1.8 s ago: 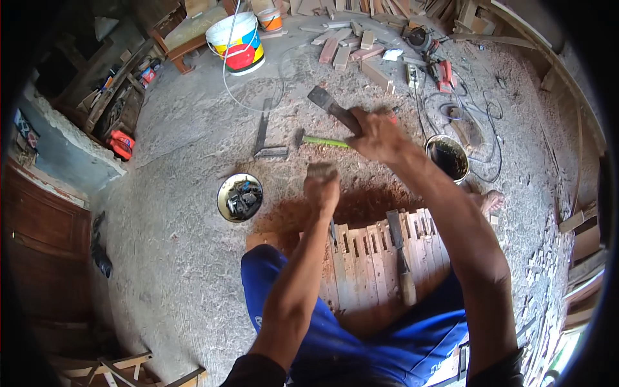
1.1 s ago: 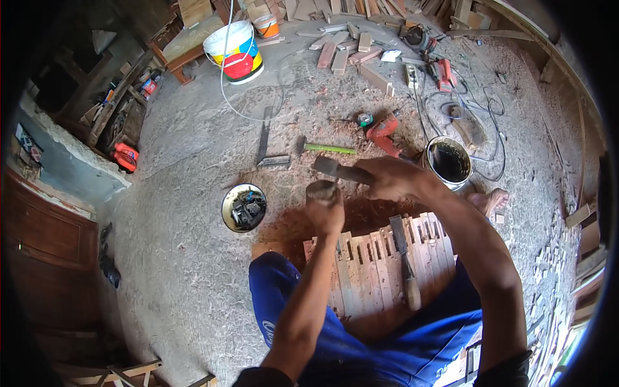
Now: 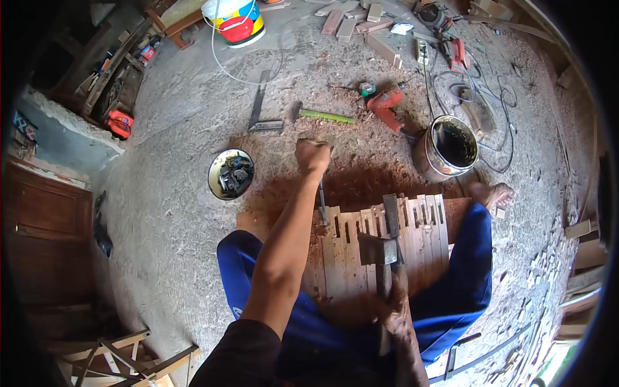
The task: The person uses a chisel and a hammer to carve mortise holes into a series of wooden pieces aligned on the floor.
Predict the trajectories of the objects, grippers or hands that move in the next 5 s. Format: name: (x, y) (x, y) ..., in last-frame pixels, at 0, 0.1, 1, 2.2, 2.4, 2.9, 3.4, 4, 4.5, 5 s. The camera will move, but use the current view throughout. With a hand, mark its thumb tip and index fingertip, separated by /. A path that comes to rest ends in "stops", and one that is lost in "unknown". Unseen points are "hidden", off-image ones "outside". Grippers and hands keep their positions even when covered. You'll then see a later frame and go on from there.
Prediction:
chisel with thick round wooden handle: (318, 174) (322, 171) (201, 199) (222, 203) (239, 205) (304, 221) (289, 208) (275, 213) (270, 219) (269, 218)
hatchet-style hammer with wooden handle: (384, 281) (383, 280) (348, 234) (354, 287) (346, 304) (347, 308) (347, 307) (359, 310) (370, 309) (371, 305)
left hand: (324, 146)/(321, 151) (332, 150)/(329, 152) (213, 183)/(207, 184) (236, 183)/(231, 184) (260, 188)/(251, 188) (329, 213)/(317, 214) (316, 201)/(309, 213) (303, 204)/(300, 212) (299, 210)/(292, 220) (297, 208)/(287, 209)
right hand: (369, 299)/(376, 277) (369, 301)/(376, 280) (359, 250)/(344, 229) (354, 290)/(356, 287) (343, 310)/(347, 308) (342, 312)/(349, 313) (345, 309)/(353, 312) (358, 321)/(360, 314) (370, 320)/(371, 317) (371, 317)/(371, 317)

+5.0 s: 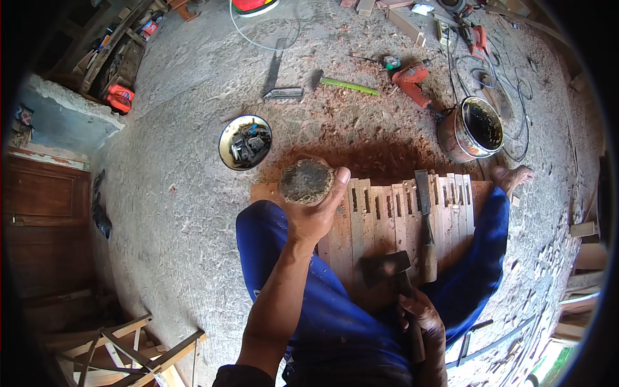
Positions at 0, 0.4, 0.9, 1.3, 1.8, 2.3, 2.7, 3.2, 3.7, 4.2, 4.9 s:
chisel with thick round wooden handle: (307, 184) (322, 171) (295, 173) (280, 173) (272, 178) (271, 176) (318, 182) (328, 178) (333, 177) (343, 185) (345, 191)
hatchet-style hammer with wooden handle: (402, 284) (401, 285) (402, 287) (394, 287) (399, 297) (399, 297) (400, 293) (403, 294) (407, 299) (445, 291) (416, 268)
left hand: (342, 172)/(329, 174) (345, 160)/(335, 167) (320, 157)/(315, 167) (311, 154)/(306, 170) (298, 158)/(297, 171) (295, 159)/(288, 160) (352, 175)/(342, 187) (361, 175)/(352, 182) (366, 175)/(356, 180) (369, 179)/(360, 187) (370, 194)/(368, 180)
right hand: (402, 297)/(399, 297) (401, 297)/(399, 297) (401, 297)/(400, 296) (372, 280)/(381, 252) (354, 218)/(345, 190) (390, 226)/(400, 216) (396, 291)/(397, 291) (395, 291)/(396, 294) (399, 298)/(402, 283) (413, 282)/(434, 246) (421, 253)/(416, 207)

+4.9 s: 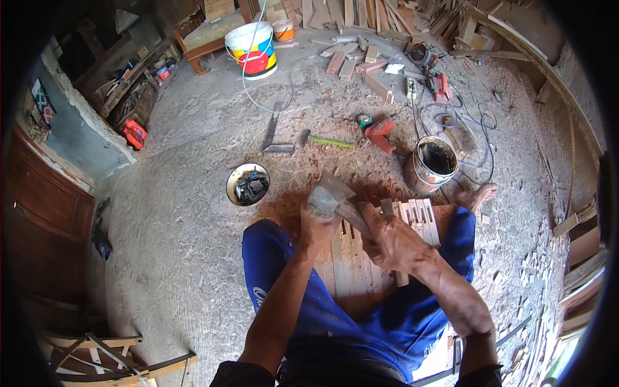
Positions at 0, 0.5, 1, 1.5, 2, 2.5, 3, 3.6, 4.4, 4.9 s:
chisel with thick round wooden handle: (322, 208) (318, 204) (329, 189) (320, 187) (302, 186) (311, 185) (316, 191) (314, 190) (284, 199) (299, 186)
hatchet-style hammer with wooden handle: (358, 221) (373, 185) (374, 269) (377, 274) (375, 273) (376, 209) (343, 183) (336, 188) (399, 233) (395, 241)
left hand: (340, 210)/(338, 199) (341, 203)/(335, 201) (351, 186)/(342, 192) (341, 184)/(334, 188) (330, 184)/(325, 186) (331, 183)/(327, 186) (334, 184)/(331, 184) (335, 183)/(331, 180) (297, 178)/(295, 179) (320, 176)/(318, 177)
right hand: (377, 239)/(365, 203) (394, 222)/(392, 188) (366, 290)/(370, 273) (372, 293)/(372, 280) (368, 291)/(372, 278) (379, 234)/(382, 194) (374, 205)/(362, 171) (369, 197)/(355, 164) (389, 259)/(395, 230) (386, 265)/(392, 236)

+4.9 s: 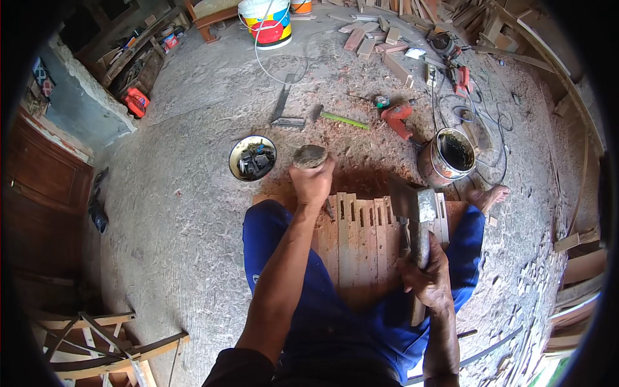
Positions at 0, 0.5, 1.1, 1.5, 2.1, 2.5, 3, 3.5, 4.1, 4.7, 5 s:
chisel with thick round wooden handle: (312, 164) (329, 163) (329, 175) (330, 156) (325, 151) (338, 260) (272, 146) (326, 184) (335, 177) (338, 180) (324, 178)
hatchet-style hammer with wooden handle: (420, 242) (391, 223) (365, 178) (371, 126) (361, 132) (382, 221) (366, 264) (386, 242) (392, 244) (398, 234) (414, 233)
left hand: (336, 157)/(335, 158) (349, 165)/(346, 166) (351, 164)/(348, 154) (348, 155)/(345, 156) (346, 159)/(342, 160) (358, 252)/(349, 250) (319, 138)/(304, 135) (351, 184)/(341, 191) (362, 178)/(354, 182) (359, 181)/(355, 180) (354, 183)/(347, 181)
right hand: (400, 262)/(409, 232) (387, 244)/(395, 206) (392, 198)/(377, 162) (391, 161)/(375, 133) (386, 155)/(373, 135) (383, 238)/(382, 212) (380, 264)/(370, 255) (375, 251)/(382, 241) (377, 256)/(383, 244) (379, 255)/(387, 230) (394, 257)/(409, 216)

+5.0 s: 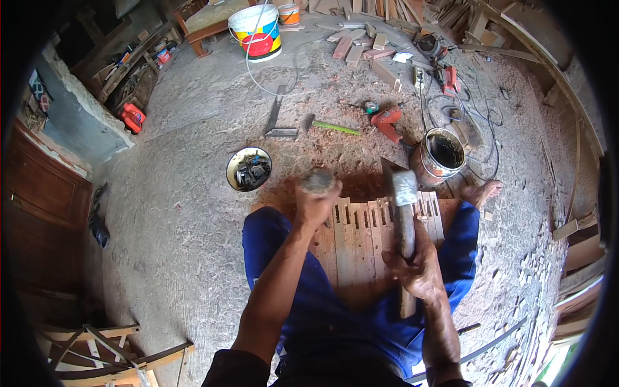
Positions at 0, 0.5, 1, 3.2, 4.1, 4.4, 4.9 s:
chisel with thick round wooden handle: (317, 184) (325, 206) (327, 199) (330, 175) (329, 180) (325, 181) (322, 173)
hatchet-style hammer with wooden handle: (405, 229) (361, 220) (451, 223) (378, 258) (375, 185) (363, 173) (374, 95)
left hand: (346, 186)/(340, 186) (349, 199)/(343, 188) (353, 201)/(346, 195) (347, 170)/(343, 174) (350, 178)/(343, 178) (349, 181)/(344, 175) (343, 173)/(337, 172)
right hand: (387, 253)/(399, 214) (373, 245)/(371, 206) (420, 218)/(424, 192) (368, 269)/(371, 253) (390, 208)/(386, 159) (390, 213)/(371, 167) (392, 169)/(380, 113)

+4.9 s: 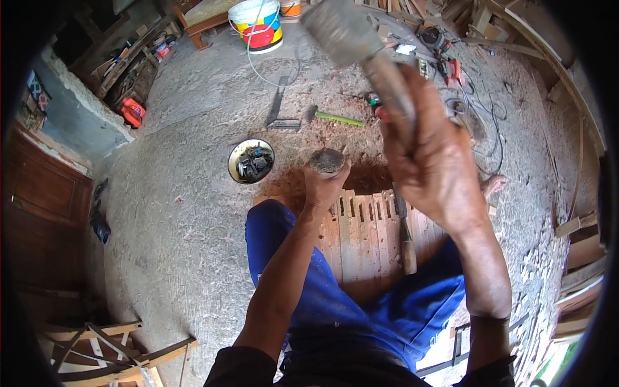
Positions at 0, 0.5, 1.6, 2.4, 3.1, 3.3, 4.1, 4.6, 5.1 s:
chisel with thick round wooden handle: (327, 164) (322, 150) (324, 186) (335, 160) (321, 165) (326, 166) (342, 165) (333, 170) (329, 170)
hatchet-style hammer with wooden handle: (385, 82) (379, 51) (390, 255) (389, 254) (389, 254) (389, 254) (389, 254) (405, 230) (411, 150)
left hand: (348, 164)/(343, 162) (343, 151)/(340, 154) (360, 165)/(349, 171) (354, 158)/(348, 159) (345, 162)/(339, 172) (350, 163)/(342, 171) (360, 167)/(352, 169) (355, 174)/(348, 172) (350, 169)/(343, 168)
right hand: (403, 160)/(391, 101) (390, 117)/(385, 73) (383, 271)/(382, 258) (381, 268)/(381, 256) (381, 269)/(381, 255) (381, 268)/(381, 256) (379, 272)/(384, 258) (397, 252)/(408, 215) (403, 188)/(411, 124)

